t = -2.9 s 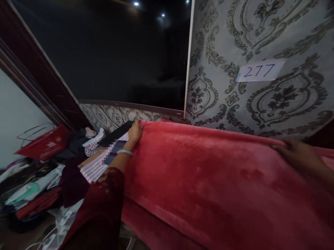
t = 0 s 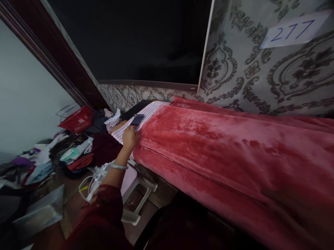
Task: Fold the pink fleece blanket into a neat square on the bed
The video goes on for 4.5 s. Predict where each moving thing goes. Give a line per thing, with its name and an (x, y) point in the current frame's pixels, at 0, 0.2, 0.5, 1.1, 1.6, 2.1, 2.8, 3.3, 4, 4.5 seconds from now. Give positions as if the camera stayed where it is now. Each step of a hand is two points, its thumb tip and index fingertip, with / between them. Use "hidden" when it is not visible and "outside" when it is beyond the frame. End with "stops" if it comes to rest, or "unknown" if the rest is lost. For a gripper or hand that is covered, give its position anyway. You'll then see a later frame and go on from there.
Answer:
pink fleece blanket: (261, 163) (263, 155) (272, 148) (222, 153) (206, 145) (191, 142) (207, 146) (229, 149) (276, 170) (292, 170)
left hand: (138, 132)/(139, 130) (154, 137)/(155, 138) (164, 142)/(163, 144) (170, 149)/(170, 144) (170, 151)/(171, 144) (166, 147)/(164, 137) (162, 143)/(159, 134) (160, 139)/(159, 133) (216, 182)/(229, 170) (225, 181)/(245, 179)

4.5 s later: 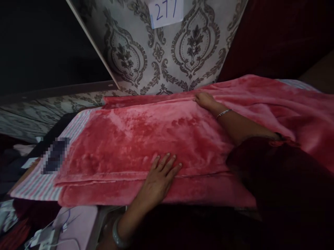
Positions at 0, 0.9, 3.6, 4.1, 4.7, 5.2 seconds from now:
pink fleece blanket: (209, 135) (208, 142) (186, 122) (189, 135) (164, 129) (163, 128)
left hand: (170, 175)/(182, 164) (164, 148)/(161, 132) (182, 123)/(182, 115) (189, 117)/(189, 116) (205, 140)/(201, 132) (193, 138)/(200, 132)
right hand: (194, 100)/(194, 99) (183, 124)/(183, 114) outside outside (257, 165)/(242, 155) (322, 159)/(317, 136)

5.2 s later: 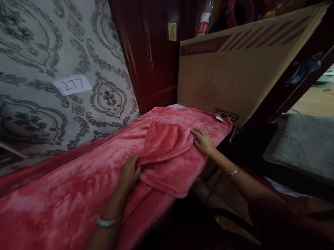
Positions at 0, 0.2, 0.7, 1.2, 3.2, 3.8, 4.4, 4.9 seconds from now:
pink fleece blanket: (112, 174) (112, 170) (121, 170) (98, 194) (116, 187) (126, 175) (153, 144) (167, 146)
left hand: (139, 166)/(142, 158) (138, 159)/(140, 151) (114, 145)/(112, 146) (136, 172)/(133, 168) (132, 154)/(124, 146) (129, 151)/(127, 154) (149, 53)/(151, 51) (170, 84)/(169, 83)
right hand: (196, 140)/(189, 131) (195, 131)/(188, 127) (193, 140)/(192, 142) (181, 152)/(180, 156) (204, 163)/(193, 161) (212, 144)/(204, 141) (231, 82)/(233, 76) (215, 109)/(215, 107)

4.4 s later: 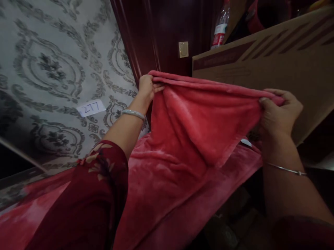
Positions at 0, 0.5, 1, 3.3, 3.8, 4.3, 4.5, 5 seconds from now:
pink fleece blanket: (151, 174) (177, 164) (180, 163) (160, 176) (169, 173) (173, 167) (179, 167) (187, 167)
left hand: (153, 76)/(155, 73) (181, 100)/(180, 99) (186, 116)/(185, 115) (159, 135)/(156, 132) (172, 124)/(170, 126) (178, 119)/(176, 122) (185, 117)/(182, 116) (185, 117)/(185, 118)
right hand: (258, 100)/(260, 91) (239, 128)/(240, 126) (237, 133)/(238, 132) (240, 132)/(240, 130) stops

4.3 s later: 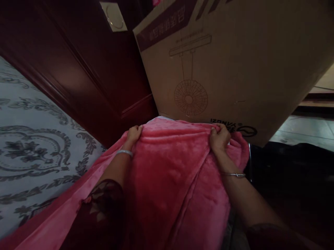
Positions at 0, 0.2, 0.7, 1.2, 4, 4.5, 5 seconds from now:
pink fleece blanket: (144, 205) (152, 202) (163, 199) (146, 212) outside (104, 247) (104, 247)
left hand: (142, 126)/(141, 129) (151, 121)/(148, 119) (152, 120)/(152, 120) (172, 139)/(174, 131) outside outside outside/(78, 234)
right hand: (213, 128)/(212, 126) (213, 128)/(212, 126) (213, 127)/(213, 125) (212, 128)/(211, 125) (223, 139)/(221, 128) (176, 168)/(172, 154) (166, 138)/(164, 132)

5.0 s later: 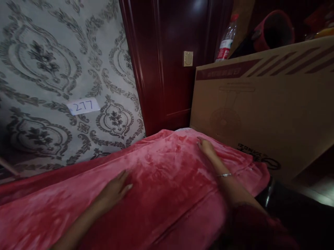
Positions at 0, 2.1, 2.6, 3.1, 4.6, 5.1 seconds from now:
pink fleece blanket: (128, 198) (128, 198) (125, 201) (132, 201) (161, 180) (168, 180)
left hand: (128, 184)/(129, 173) outside outside unknown

